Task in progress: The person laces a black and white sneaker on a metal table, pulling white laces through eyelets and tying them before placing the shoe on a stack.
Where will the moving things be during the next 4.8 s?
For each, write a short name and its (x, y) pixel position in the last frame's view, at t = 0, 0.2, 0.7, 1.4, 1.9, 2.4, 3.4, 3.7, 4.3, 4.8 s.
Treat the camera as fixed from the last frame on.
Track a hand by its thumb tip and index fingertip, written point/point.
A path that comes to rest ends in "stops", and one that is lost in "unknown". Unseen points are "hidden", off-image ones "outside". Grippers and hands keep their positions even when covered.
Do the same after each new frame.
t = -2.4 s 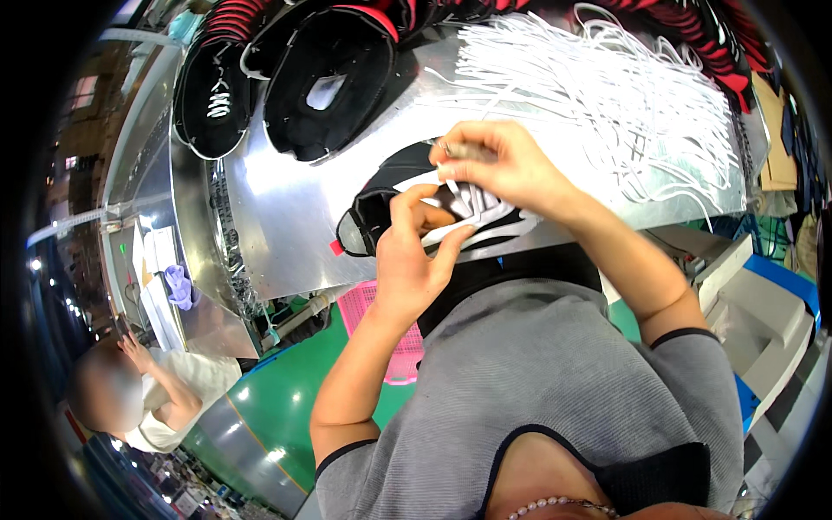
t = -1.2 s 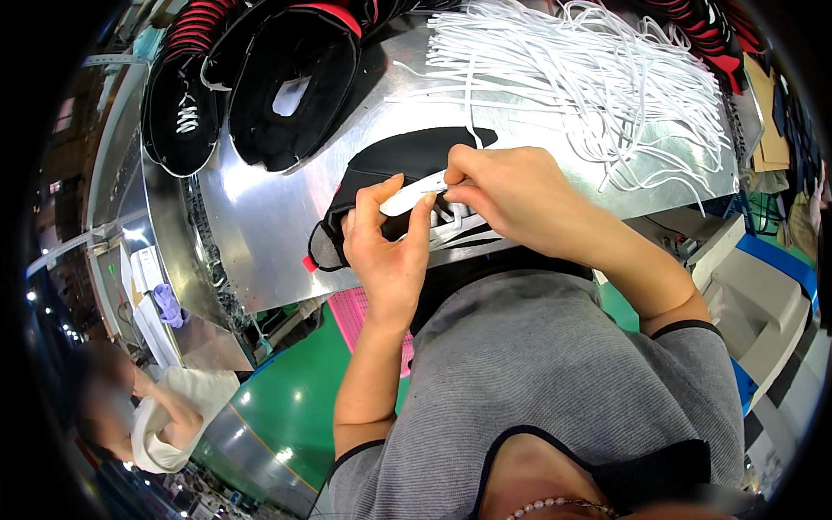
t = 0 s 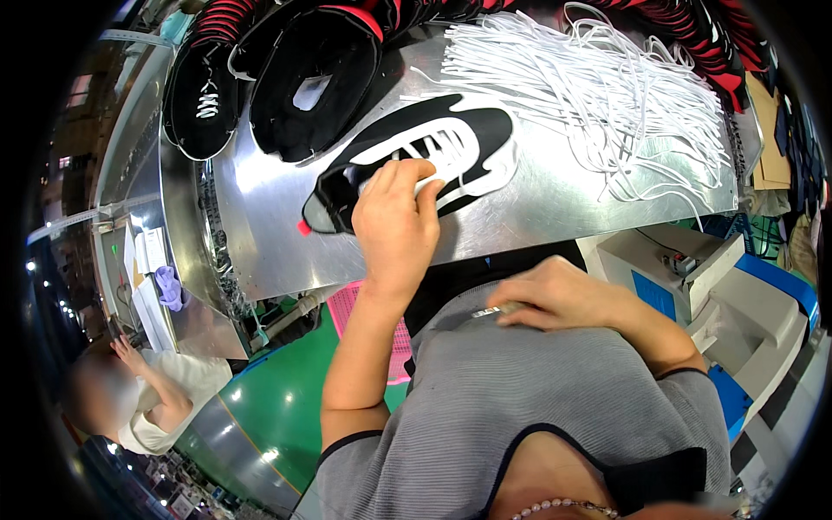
black and white sneaker upper: (410, 162) (410, 158) (388, 145) (414, 182) (412, 178) (413, 182) (400, 198) (424, 197) (405, 210) (415, 202)
white shoelace: (439, 149) (434, 154) (426, 156) (455, 165) (449, 167) (447, 174) (444, 225) (446, 222) (449, 216) (456, 216)
small lacing awl: (502, 309) (544, 205) (512, 196) (500, 149) (511, 174) (470, 201) (444, 186) (446, 179) (449, 169) (448, 190)
left hand: (437, 182)/(427, 176) (430, 191)/(427, 189) (428, 211)/(427, 204) (442, 202)/(432, 185) (450, 200)/(430, 189) (453, 209)/(437, 198) (435, 231)/(432, 227) (442, 236)/(438, 225) (437, 196)/(391, 176) (431, 199)/(393, 177)
right hand: (499, 302)/(494, 287) (509, 214)/(508, 201) (468, 206)/(466, 187) (466, 160)/(459, 151) (484, 175)/(493, 158) (474, 203)/(484, 200) (441, 203)/(431, 190) unknown

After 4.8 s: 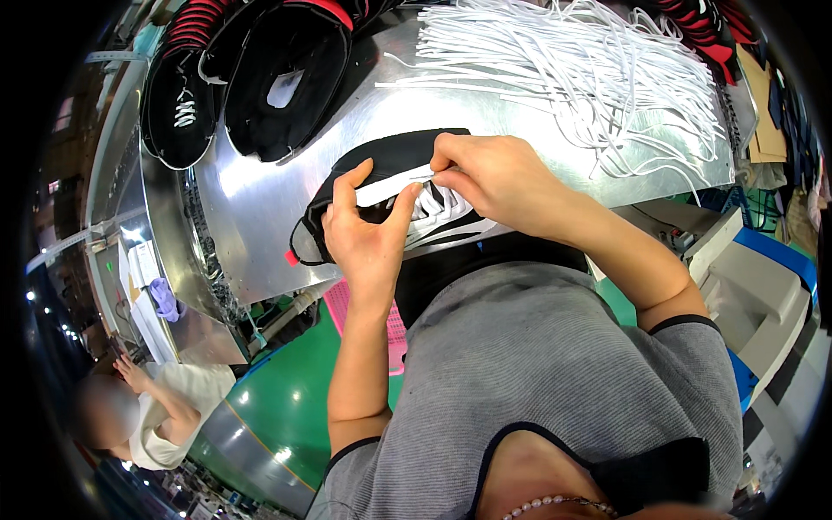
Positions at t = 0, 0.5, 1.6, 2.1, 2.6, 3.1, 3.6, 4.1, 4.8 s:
black and white sneaker upper: (397, 192) (394, 193) (402, 192) (397, 173) (384, 180) (386, 177) (389, 169) (398, 179) (401, 130)
white shoelace: (439, 204) (432, 208) (421, 201) (419, 168) (409, 167) (410, 163) (407, 149) (426, 158) (408, 88)
small lacing awl: (429, 177) hidden (427, 202) (461, 219) (453, 185) (464, 205) (419, 181) (451, 131) (551, 170)
left hand: (414, 188)/(372, 168) (396, 197)/(370, 167) (411, 198)/(374, 158) (383, 172)/(355, 146) (400, 224)/(384, 200) (414, 203)/(390, 193) (418, 210)/(406, 189) (415, 233)/(398, 218) (323, 200)/(338, 170)
right hand: (440, 178)/(448, 169) (431, 176)/(435, 166) (430, 192)/(419, 185) (448, 227)/(438, 220) (418, 205)/(427, 205) (449, 209)/(459, 194) (422, 196)/(433, 187) (445, 137)/(447, 131) (523, 175)/(525, 151)

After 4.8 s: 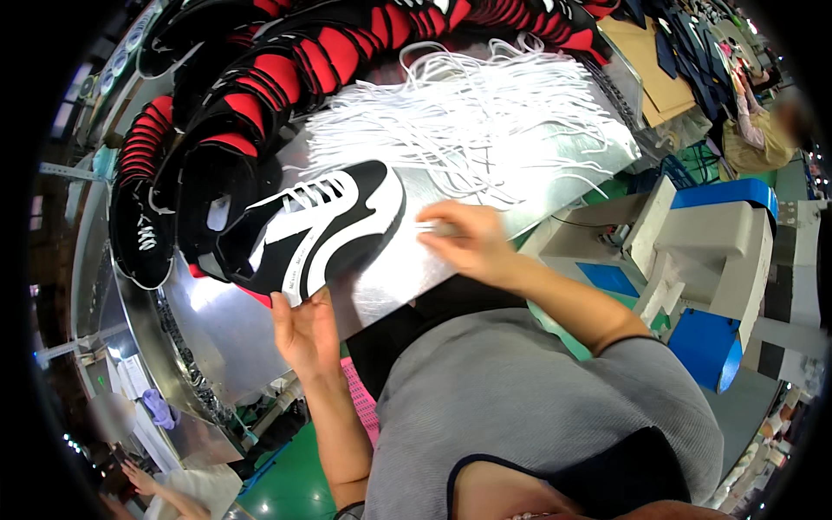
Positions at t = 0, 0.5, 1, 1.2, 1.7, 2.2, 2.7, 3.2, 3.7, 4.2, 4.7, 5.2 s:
black and white sneaker upper: (312, 231) (164, 327) (139, 251) (150, 245) stops
white shoelace: (312, 194) (202, 227) (148, 250) (153, 241) stops
small lacing awl: (442, 229) (404, 139) (448, 138) (408, 95) (379, 78) (356, 180) (344, 262) (348, 264) (351, 264) (351, 260) (345, 251) (335, 248)
black and white sneaker upper: (217, 201) (217, 201) (217, 201) (217, 201) (204, 227) (279, 277) (300, 313) (291, 284) (299, 290) (291, 280) (293, 278) (299, 281)
white shoelace: hidden hidden hidden hidden (369, 125) (356, 216) (350, 291) (319, 294) (328, 297) (313, 278) (320, 279) (323, 285)
left hand: (266, 300)/(273, 274) (201, 329)/(183, 327) (168, 197)/(156, 201) (175, 235)/(168, 231) (178, 284)/(174, 286) (319, 288)/(301, 274) (290, 274)/(324, 292) (289, 270)/(314, 258) (312, 277)/(313, 265) (281, 272)/(309, 257) (298, 263)/(310, 254) (306, 264)/(318, 255)
right hand: (419, 241)/(414, 220) (404, 150)/(401, 140) (426, 152)/(424, 138) (394, 103)/(403, 94) (357, 93)/(355, 94) unknown

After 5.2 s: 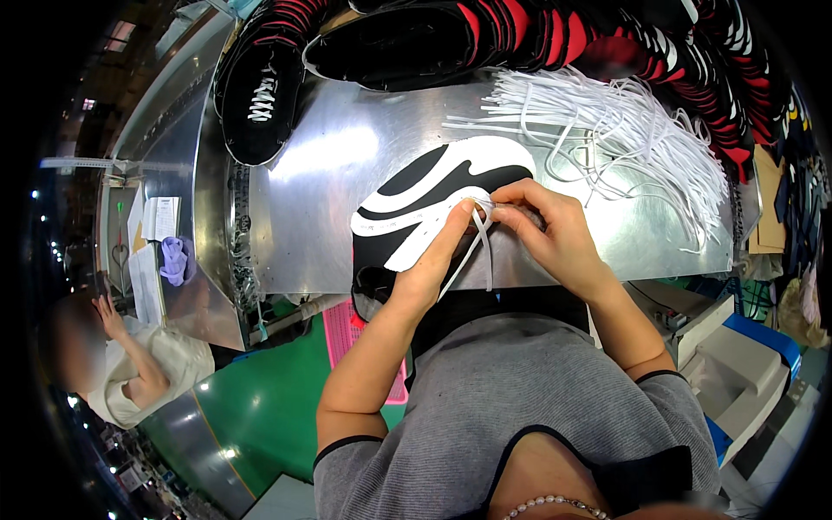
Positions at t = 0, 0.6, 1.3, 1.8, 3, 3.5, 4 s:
small lacing awl: (511, 208) (517, 217) (566, 188) (559, 161) (522, 201) (509, 234) (494, 235)
black and white sneaker upper: (432, 214) (433, 250) (457, 236) (445, 190) (452, 227) stops
white shoelace: (478, 234) (496, 241) (499, 260) (489, 238) (498, 233) (491, 230) (485, 223)
left hand: (465, 205)/(476, 202) (489, 244)/(489, 223) (484, 241)/(490, 234) (463, 246)/(452, 216) (465, 243)/(456, 224) (477, 228)/(458, 233) (476, 239)/(469, 226)
right hand: (497, 215)/(499, 200) (506, 227)/(512, 207) (538, 202)/(546, 168) (529, 165)/(539, 152) (496, 210)/(492, 199) (513, 230)/(516, 229) (500, 241)/(508, 231)

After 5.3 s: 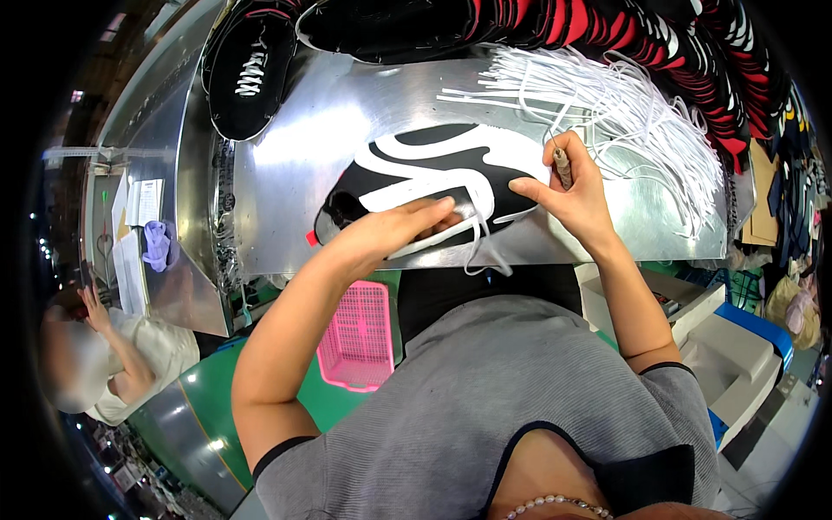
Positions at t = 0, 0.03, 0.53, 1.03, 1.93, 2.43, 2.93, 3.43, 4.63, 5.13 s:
small lacing awl: (562, 165) (559, 165) (551, 170) (553, 178) (523, 182) (496, 175) (493, 188) hidden hidden (489, 224)
black and white sneaker upper: (435, 186) (432, 183) (437, 186) (450, 182) (450, 184) (440, 193) (450, 199) (459, 204) (462, 194) (454, 189)
white shoelace: (476, 234) (474, 231) (471, 220) (457, 201) (492, 223) (477, 208) (485, 217) (485, 230) (490, 199) (479, 204)
left hand: (453, 203)/(450, 213) (456, 202)/(453, 218) (446, 191)/(441, 186) (356, 181)/(356, 177) (479, 178)/(480, 167) (463, 159)/(460, 193) (469, 185)/(460, 178) (475, 198)/(476, 208) (456, 225)/(457, 217) (457, 214)/(445, 203)
right hand: (512, 182)/(550, 164) (508, 184)/(547, 165) (511, 174)/(540, 175) (518, 184)/(543, 177) (489, 190)/(489, 177) (473, 182)/(482, 152) (489, 193)/(496, 181) (473, 196)/(478, 189) (503, 141)/(502, 128) (494, 229)/(495, 216)

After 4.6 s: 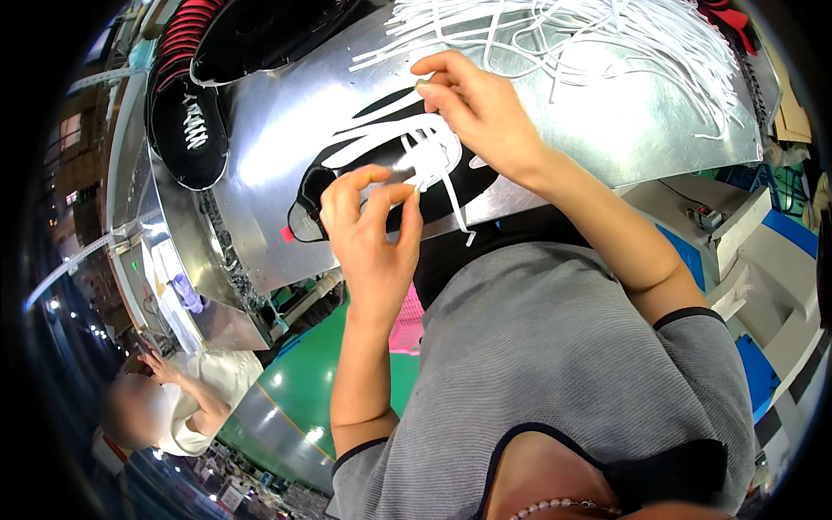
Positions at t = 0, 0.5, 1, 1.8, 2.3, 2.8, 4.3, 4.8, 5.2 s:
small lacing awl: hidden (445, 185) (433, 176) (439, 184) (444, 190) (437, 143) hidden (512, 116) (523, 182)
black and white sneaker upper: (397, 166) (391, 162) (384, 178) (400, 185) (411, 197) (408, 200) (412, 194) (419, 167) (426, 156)
white shoelace: (433, 159) (427, 166) (418, 160) (437, 160) (458, 222) (439, 192) (447, 198) (460, 159) (471, 155)
left hand: (408, 198)/(400, 192) (408, 186)/(389, 180) (412, 189)/(406, 182) (434, 206)/(426, 190) (442, 234)/(439, 231) (437, 207)/(380, 171) (420, 196)/(399, 173) (395, 218)/(364, 183) (459, 197)/(447, 190)
right hand: (422, 90)/(421, 74) (452, 189)/(450, 174) (437, 182)/(439, 159) (450, 192)/(454, 168) (439, 209)/(428, 193) (411, 169)/(409, 156) (435, 168)/(439, 156) (487, 124)/(496, 111) (489, 192)/(494, 195)

